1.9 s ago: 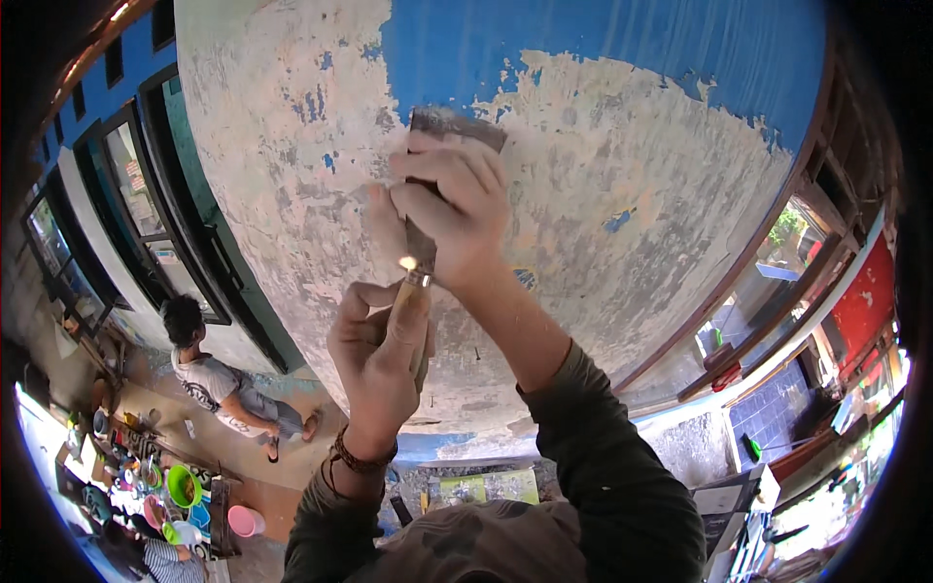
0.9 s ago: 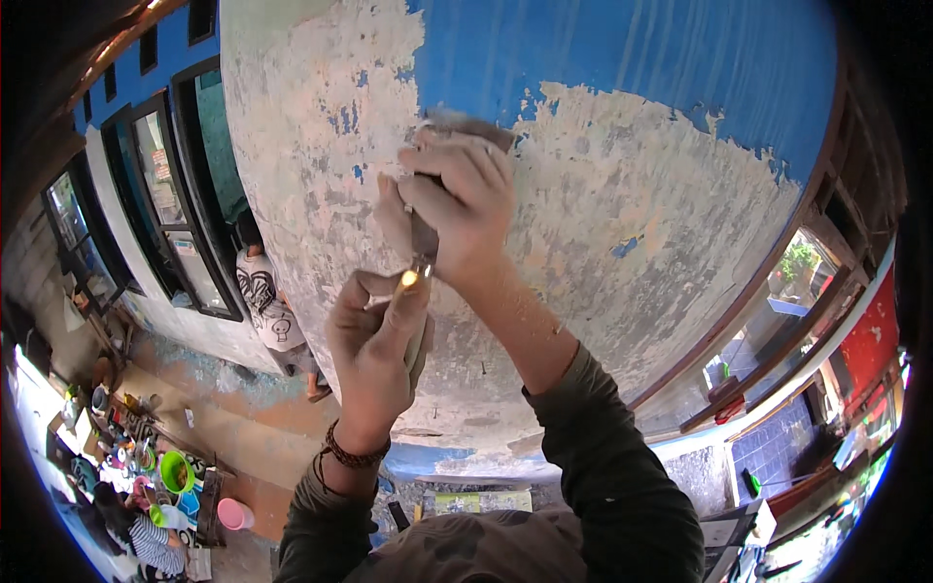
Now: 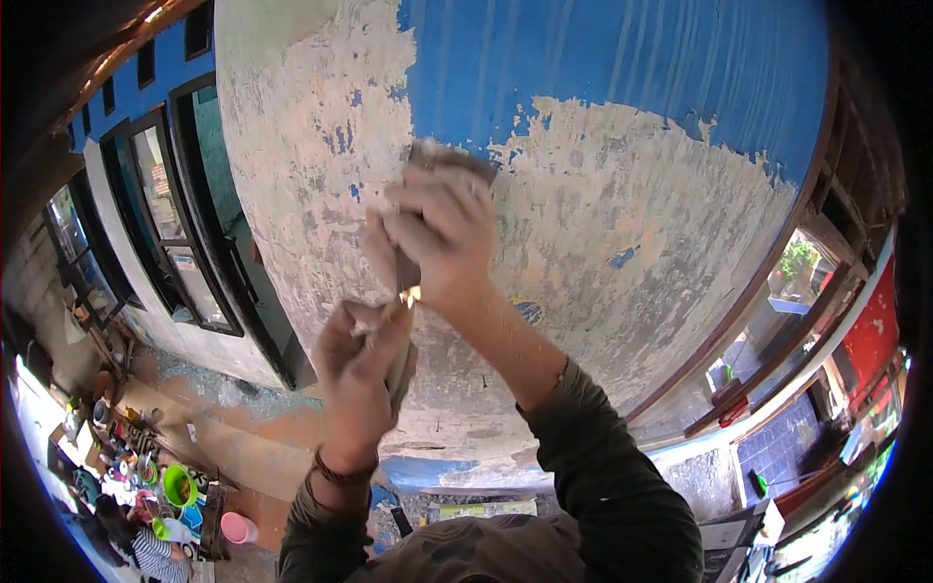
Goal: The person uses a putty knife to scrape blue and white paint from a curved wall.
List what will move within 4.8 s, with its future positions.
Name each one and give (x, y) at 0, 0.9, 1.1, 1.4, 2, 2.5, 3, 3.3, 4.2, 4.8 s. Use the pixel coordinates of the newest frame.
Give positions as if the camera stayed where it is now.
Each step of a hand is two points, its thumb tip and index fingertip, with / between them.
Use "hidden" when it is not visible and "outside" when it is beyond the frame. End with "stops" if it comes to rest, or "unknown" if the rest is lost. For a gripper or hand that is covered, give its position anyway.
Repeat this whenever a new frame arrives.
metal putty knife with yellowish handle: (410, 274) (411, 287) (404, 249) (404, 214) (400, 205) (405, 272) (397, 212) (405, 213) (400, 179) (409, 168)
left hand: (396, 305)/(390, 319) (399, 306)/(384, 322) (391, 298)/(377, 313) (390, 260)/(380, 277) (375, 261)/(370, 276) (386, 291)/(378, 306) (381, 259)/(371, 278) (386, 259)/(375, 279) (384, 215)/(376, 235) (392, 172)/(379, 207)
right hand: (383, 215)/(399, 224) (382, 208)/(395, 215) (382, 200)/(395, 204) (382, 173)/(398, 169) (380, 161)/(395, 161) (383, 195)/(399, 198) (381, 173)/(397, 164) (384, 170)/(402, 165) (383, 124)/(394, 119) (385, 99)/(398, 82)

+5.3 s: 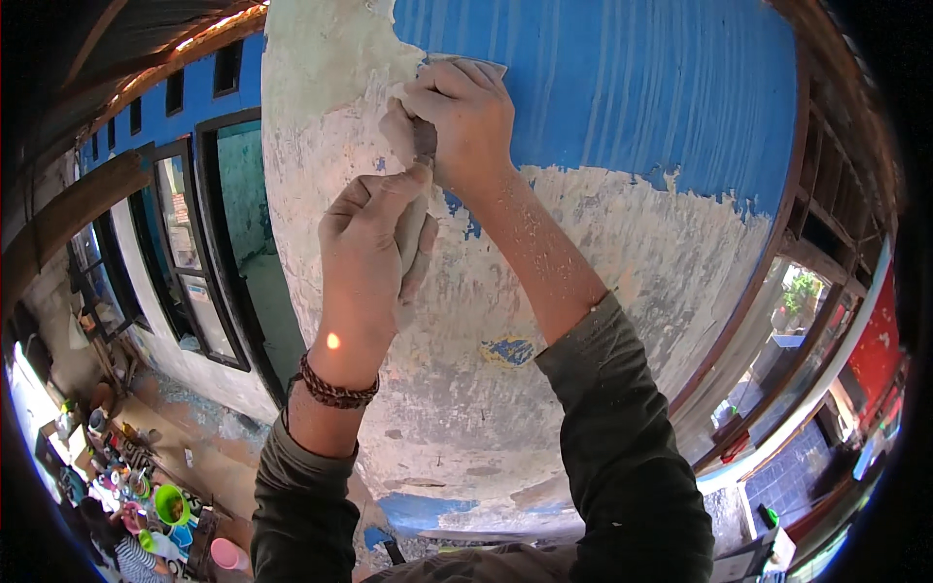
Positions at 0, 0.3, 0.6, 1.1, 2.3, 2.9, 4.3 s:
metal putty knife with yellowish handle: (424, 150) (427, 158) (437, 174) (428, 187) (418, 179) (430, 149) (426, 250)
left hand: (419, 181)/(407, 208) (422, 192)/(417, 211) (417, 197)/(422, 216) (421, 198)/(413, 224) (412, 202)/(404, 229) (427, 177)/(414, 203) (422, 283)/(418, 301)
right hand: (410, 132)/(415, 114) (411, 134)/(417, 119) (412, 141)/(418, 126) (403, 146)/(410, 133) (391, 144)/(398, 139) (408, 124)/(411, 108) (408, 217)/(413, 209)

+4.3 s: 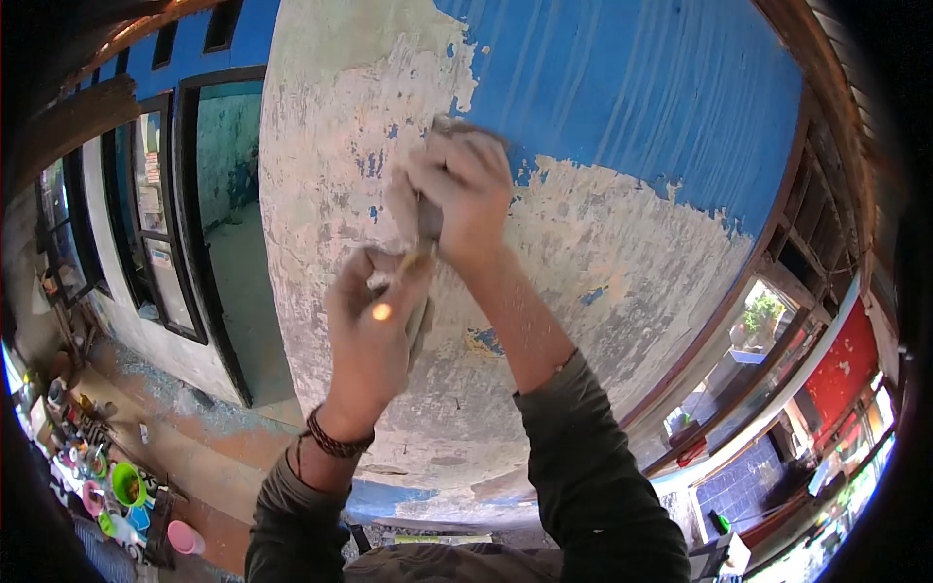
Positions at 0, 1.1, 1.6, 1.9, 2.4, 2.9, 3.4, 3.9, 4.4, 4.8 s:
metal putty knife with yellowish handle: (429, 229) (406, 247) (382, 264) (386, 285) (377, 478) (451, 500) (531, 463) (535, 448) (444, 353) (418, 344)
left hand: (426, 263)/(416, 282) (400, 263)/(389, 280) (372, 275)/(365, 296) (383, 293)/(372, 308) (368, 482)/(364, 491) (452, 508)/(437, 484) (443, 334)/(446, 279) (365, 318)/(345, 285) (471, 378)/(465, 354) (424, 343)/(432, 338)
right hand: (408, 192)/(417, 184) (380, 206)/(396, 197) (359, 228)/(369, 210) (358, 220)/(372, 213) (380, 472)/(368, 453) (449, 491)/(434, 491) (511, 494)/(509, 495) (518, 474)/(515, 470) (452, 415)/(434, 392) (429, 391)/(414, 361)

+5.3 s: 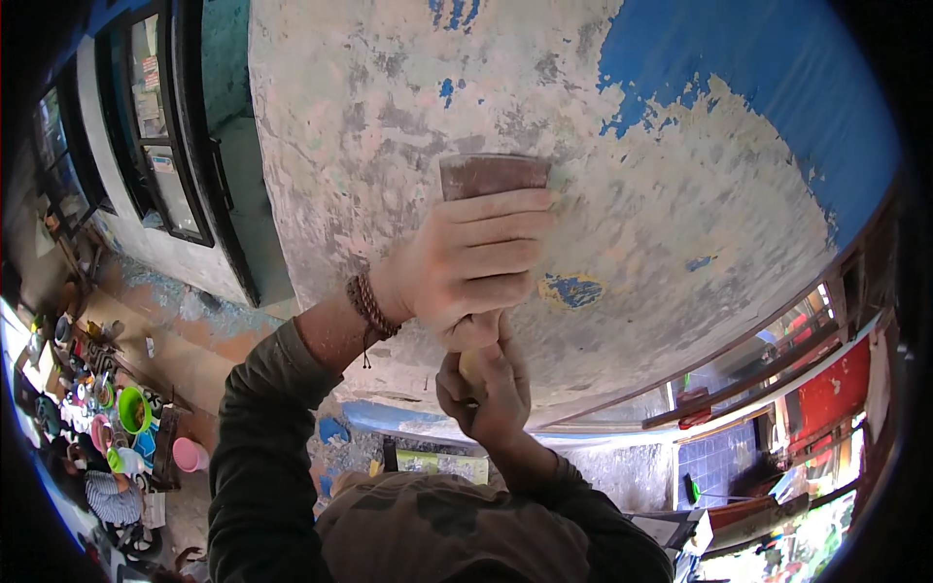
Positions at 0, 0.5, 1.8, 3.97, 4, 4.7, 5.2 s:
metal putty knife with yellowish handle: (483, 277) (473, 238) (494, 188) (462, 128) (460, 158) (535, 323) (572, 288)
left hand: (492, 279)/(506, 269) (484, 249)/(495, 228) (507, 187)/(522, 156) (495, 122)/(494, 97) (490, 157)/(493, 132) (537, 355)/(553, 336) (602, 304)/(597, 281)
right hand: (487, 337)/(480, 281) (484, 304)/(471, 240) (510, 253)/(477, 206) (473, 179)/(441, 148) (470, 214)/(441, 179) (526, 376)/(490, 367) (588, 333)/(549, 294)

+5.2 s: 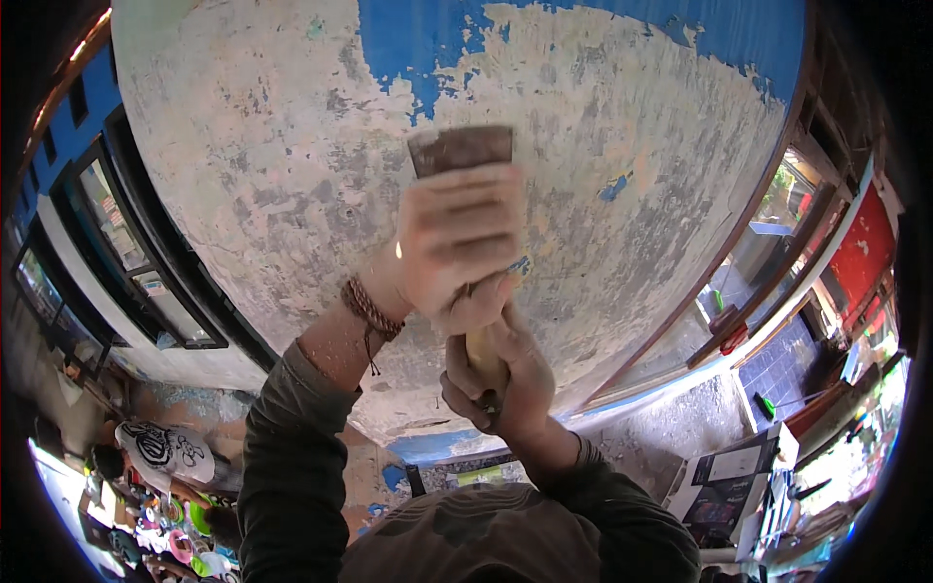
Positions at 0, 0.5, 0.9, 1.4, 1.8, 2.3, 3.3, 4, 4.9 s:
metal putty knife with yellowish handle: (474, 270) (471, 243) (486, 225) (472, 264) (467, 245) (483, 209) (508, 230) (526, 233) (481, 279)
left hand: (503, 273)/(492, 254) (481, 252)/(491, 233) (492, 236)/(499, 207) (484, 265)/(488, 244) (481, 253)/(489, 230) (492, 222)/(494, 190) (525, 231)/(521, 205) (543, 227)/(551, 201) (499, 277)/(511, 257)
right hand: (506, 306)/(467, 282) (499, 293)/(457, 261) (511, 274)/(476, 234) (488, 317)/(471, 261) (486, 306)/(467, 250) (511, 264)/(484, 211) (538, 274)/(506, 227) (543, 286)/(520, 234) (506, 324)/(475, 297)

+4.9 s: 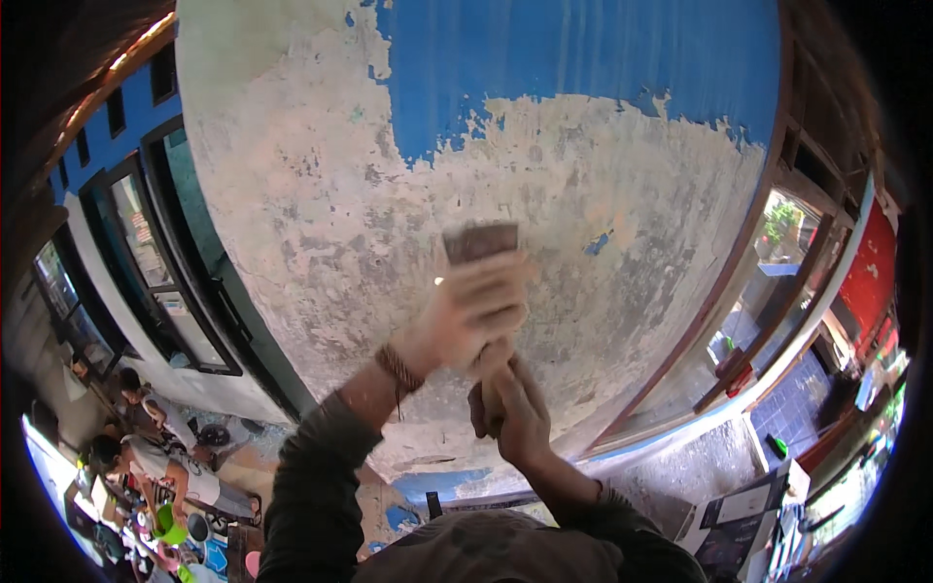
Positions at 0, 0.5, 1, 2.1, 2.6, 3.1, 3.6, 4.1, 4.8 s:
metal putty knife with yellowish handle: (487, 321) (471, 313) (406, 238) (387, 207) (386, 121) (378, 125) (383, 67) (397, 96) (391, 72)
left hand: (502, 319)/(512, 303) (452, 378)/(453, 355) (393, 288)/(393, 272) (360, 248)/(359, 244) (375, 175)/(372, 167) (353, 161)/(363, 155) (368, 112)/(364, 120) (385, 132)/(380, 142) (376, 113)/(374, 129)
right hand: (506, 359)/(482, 337) (471, 343)/(460, 327) (403, 184)/(375, 148) (374, 139)/(365, 114) (370, 81)/(364, 47) (367, 68)/(357, 41) (373, 45)/(367, 20) (378, 53)/(371, 29) (384, 41)/(368, 23)

